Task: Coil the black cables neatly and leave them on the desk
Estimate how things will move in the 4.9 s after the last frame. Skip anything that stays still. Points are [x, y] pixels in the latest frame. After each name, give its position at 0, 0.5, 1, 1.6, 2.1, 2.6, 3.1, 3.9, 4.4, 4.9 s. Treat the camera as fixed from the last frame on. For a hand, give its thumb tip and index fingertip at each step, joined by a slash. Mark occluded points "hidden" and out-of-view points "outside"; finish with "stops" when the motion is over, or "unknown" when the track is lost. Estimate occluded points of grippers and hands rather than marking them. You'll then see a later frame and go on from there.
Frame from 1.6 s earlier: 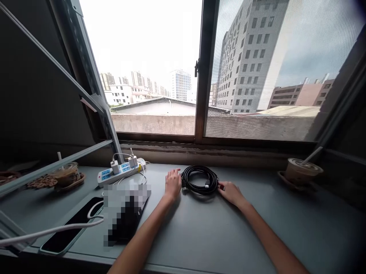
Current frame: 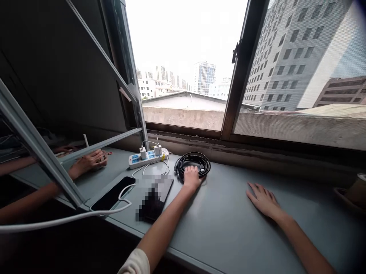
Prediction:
black HDMI cable: [193, 165] [184, 161] [181, 155] [172, 146] [238, 141] [234, 148] [232, 143] [248, 136] [257, 145] [267, 145]
black HDMI cable: [193, 168] [184, 164] hidden hidden hidden hidden hidden hidden hidden hidden
left hand: [205, 176]/[197, 172] [197, 170]/[193, 170] [190, 154]/[189, 155] [188, 133]/[193, 143] [246, 109]/[254, 117] [241, 115]/[245, 126] [233, 118]/[245, 126] [184, 107]/[195, 133] [293, 137]/[261, 169] [245, 144]/[236, 109]
right hand: [248, 192]/[249, 184] [248, 192]/[248, 183] [247, 190]/[248, 181] [248, 190]/[248, 182] [252, 134]/[237, 142] [248, 141]/[247, 125] [259, 137]/[246, 130] outside/[351, 112] [283, 125]/[251, 134] [281, 140]/[269, 138]

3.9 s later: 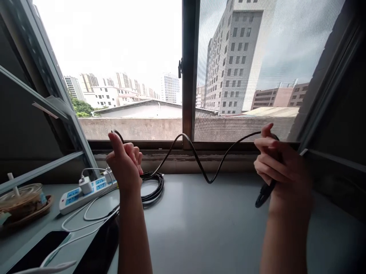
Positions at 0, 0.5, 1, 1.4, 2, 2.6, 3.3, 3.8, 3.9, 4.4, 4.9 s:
black HDMI cable: [193, 155] [199, 163] [212, 158] [205, 155] [208, 163] [214, 141] [195, 163] [204, 161] [205, 160] [196, 155] [200, 156]
left hand: [112, 134]/[132, 163] [217, 162]/[197, 200] [188, 166]/[175, 129] [186, 144]/[180, 137] [184, 145]/[180, 165] [197, 142]/[201, 152] [190, 144]/[192, 150] [193, 140]/[194, 144] [192, 140]/[194, 145] [182, 137]/[172, 160] [171, 135]/[165, 163]
right hand: [267, 140]/[258, 127] [211, 147]/[194, 153] [218, 156]/[210, 154] [217, 150]/[211, 150] [211, 156]/[226, 176] [237, 143]/[250, 167] [214, 146]/[215, 129] [218, 141]/[216, 135] [218, 140]/[217, 134] [205, 146]/[205, 145] [202, 164]/[207, 165]

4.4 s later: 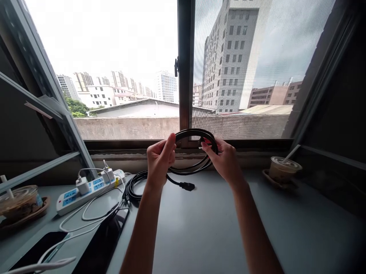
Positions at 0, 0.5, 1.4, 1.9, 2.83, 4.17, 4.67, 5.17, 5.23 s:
black HDMI cable: [192, 152] [194, 152] [191, 154] [191, 162] [190, 171] [188, 186] stops
black HDMI cable: [138, 188] [138, 188] [138, 188] [138, 188] [138, 188] [138, 188] [142, 188] [138, 164] [138, 157]
left hand: [178, 135]/[169, 158] [168, 133]/[162, 161] [171, 131]/[165, 154] [185, 144]/[175, 157] [180, 167]/[176, 160] unknown
right hand: [201, 144]/[202, 143] [198, 160]/[203, 162] [202, 146]/[200, 134] [204, 142]/[201, 134] [200, 172]/[199, 163] [219, 153]/[216, 148] [226, 153]/[223, 148] [209, 155]/[203, 151] [204, 156]/[199, 153]

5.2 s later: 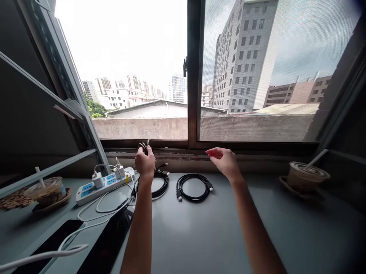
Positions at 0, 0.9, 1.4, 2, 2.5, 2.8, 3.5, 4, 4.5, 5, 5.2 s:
black HDMI cable: [144, 156] [192, 156] hidden hidden hidden hidden [311, 196] hidden hidden hidden [274, 165]
left hand: [150, 147]/[151, 151] [172, 137]/[179, 138] [118, 135]/[131, 143] [125, 129]/[144, 158] [175, 130]/[181, 162] [195, 137]/[201, 160] [210, 150]/[198, 133] [215, 150]/[212, 159] [216, 154]/[200, 165] [206, 143]/[196, 161] [213, 154]/[212, 168]
right hand: [211, 157]/[206, 154] [224, 136]/[220, 142] [285, 133]/[268, 126] [260, 136]/[243, 124] [192, 179]/[201, 183] [205, 182]/[208, 171] [243, 150]/[234, 145] [246, 157]/[238, 159] [236, 147]/[230, 147] [242, 141]/[248, 154] [252, 141]/[265, 153]

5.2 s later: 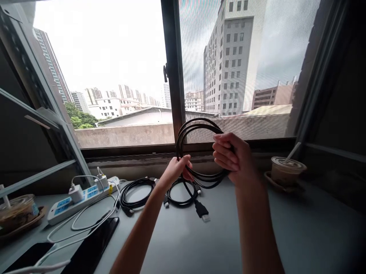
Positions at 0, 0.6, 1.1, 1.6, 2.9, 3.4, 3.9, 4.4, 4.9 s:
black HDMI cable: [203, 154] [184, 141] [167, 161] [175, 168] [155, 186] [165, 173] [175, 176] [178, 171] [184, 190]
left hand: [192, 155]/[193, 170] [167, 141]/[170, 144] [151, 145]/[156, 137] [169, 149]/[168, 139] [140, 148]/[148, 150] [154, 141]/[158, 142] [163, 148]/[168, 149] [166, 168]/[167, 167] [175, 184]/[173, 183]
right hand: [216, 138]/[231, 149] [203, 133]/[212, 147] [174, 149]/[188, 115] [188, 141]/[189, 128] [157, 171]/[174, 179] [172, 158]/[171, 137] [184, 147]/[184, 137] [188, 164]/[188, 153] [191, 181]/[194, 178]

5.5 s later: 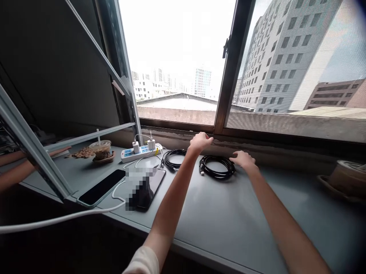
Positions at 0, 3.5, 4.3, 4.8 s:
black HDMI cable: [174, 159] [204, 120] [238, 101] [243, 120]
left hand: [215, 139]/[209, 141] [196, 88]/[200, 96] [173, 80]/[182, 113] [169, 92]/[176, 105]
right hand: [231, 158]/[234, 155] [226, 162]/[223, 158] outside/[336, 74] outside

